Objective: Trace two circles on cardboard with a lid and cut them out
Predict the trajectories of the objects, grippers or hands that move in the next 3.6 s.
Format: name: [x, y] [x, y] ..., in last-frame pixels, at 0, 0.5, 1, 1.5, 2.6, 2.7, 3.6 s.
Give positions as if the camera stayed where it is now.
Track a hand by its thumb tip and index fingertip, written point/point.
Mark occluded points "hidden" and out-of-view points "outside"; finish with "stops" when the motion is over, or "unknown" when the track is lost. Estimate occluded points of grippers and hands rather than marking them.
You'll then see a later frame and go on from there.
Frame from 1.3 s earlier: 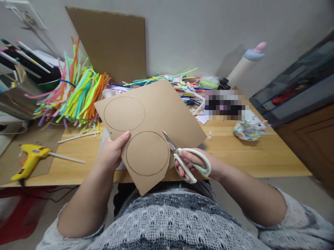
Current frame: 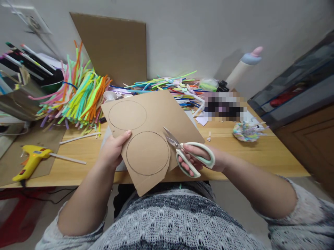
white-handled scissors: [186, 152] [183, 150] [182, 149] [183, 138] [179, 134] [179, 134] [174, 131]
cardboard with traced circles: [146, 135] [150, 135] [150, 137] [153, 130] [150, 132] stops
left hand: [133, 132]/[134, 126] [138, 133]/[138, 126] [136, 129]/[136, 124] [142, 122]/[142, 118] [140, 124]/[140, 120] stops
right hand: [180, 144]/[180, 163] [174, 148]/[180, 158] [176, 142]/[178, 157] [177, 130]/[179, 147] [172, 126]/[178, 143] [172, 126]/[178, 143] [168, 123]/[172, 139]

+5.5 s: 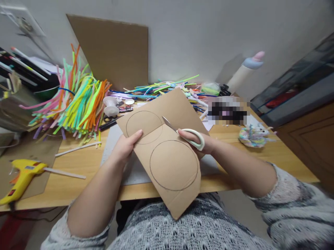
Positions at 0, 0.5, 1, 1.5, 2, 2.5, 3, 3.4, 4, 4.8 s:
white-handled scissors: [184, 135] [183, 134] [182, 131] [180, 129] [179, 129] [180, 130] [182, 131] [178, 127] [174, 124] [173, 123]
cardboard with traced circles: [162, 147] [162, 148] [163, 149] [164, 149] [165, 148] [164, 153] [161, 154] [166, 155] [163, 151] [163, 156]

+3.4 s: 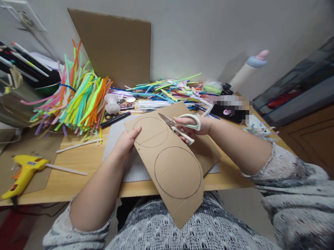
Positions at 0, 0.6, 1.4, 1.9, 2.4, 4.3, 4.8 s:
white-handled scissors: [180, 125] [175, 122] [174, 121] [174, 120] [213, 125] [274, 147] [235, 141]
cardboard with traced circles: [167, 153] [164, 150] [164, 154] [161, 152] [164, 122] [231, 110] [191, 128]
plain cardboard offcut with curved edge: hidden hidden hidden [210, 161] [210, 161] [119, 55] [118, 60]
left hand: [143, 127]/[145, 125] [139, 126]/[144, 126] [141, 126]/[145, 125] [134, 124]/[140, 124] [146, 131]/[149, 124] [68, 52]/[67, 51] [94, 47]/[89, 49]
right hand: [173, 119]/[179, 136] [166, 121]/[174, 128] [166, 115]/[174, 129] [168, 113]/[174, 124] [202, 133]/[204, 130] [248, 144]/[256, 145] [217, 143]/[221, 142]

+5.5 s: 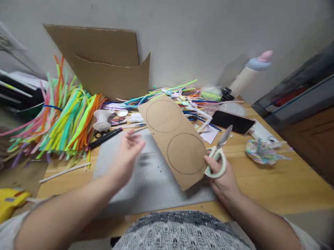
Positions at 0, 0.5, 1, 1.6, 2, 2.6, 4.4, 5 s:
white-handled scissors: [217, 154] [191, 149] [186, 173] [184, 176] [184, 177] [183, 174] [179, 173] [178, 175]
cardboard with traced circles: [174, 138] [139, 139] [150, 150] [147, 152] [151, 156] [150, 157] hidden [157, 149]
left hand: [143, 137]/[135, 129] [131, 151]/[129, 138] [137, 162]/[138, 144] [133, 163]/[136, 146] [137, 165]/[141, 149] [136, 164]/[141, 152] unknown
right hand: [204, 156]/[206, 154] [192, 161]/[183, 152] [186, 185]/[186, 180] [180, 182]/[184, 183] [180, 181]/[182, 185] [179, 181]/[187, 184] [171, 178]/[179, 181] [173, 178]/[176, 180]

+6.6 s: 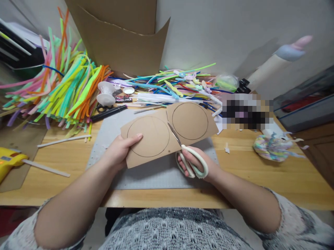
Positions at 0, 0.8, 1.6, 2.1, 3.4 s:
white-handled scissors: [186, 153] [188, 154] [187, 156] [186, 156] [207, 127]
cardboard with traced circles: [167, 132] [168, 131] [161, 134] [160, 133] [159, 136]
right hand: [181, 149]/[180, 160] [183, 147]/[178, 159] [179, 149]/[179, 158] [178, 150]/[178, 159] [198, 136]/[201, 133]

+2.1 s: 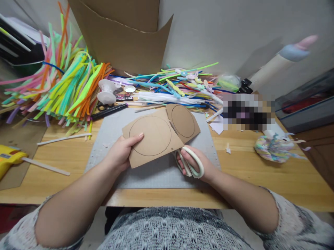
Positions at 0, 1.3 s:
white-handled scissors: [187, 156] [208, 127]
left hand: [146, 136]/[147, 130] [140, 135]/[140, 129]
right hand: [179, 150]/[179, 158] [199, 136]/[203, 133]

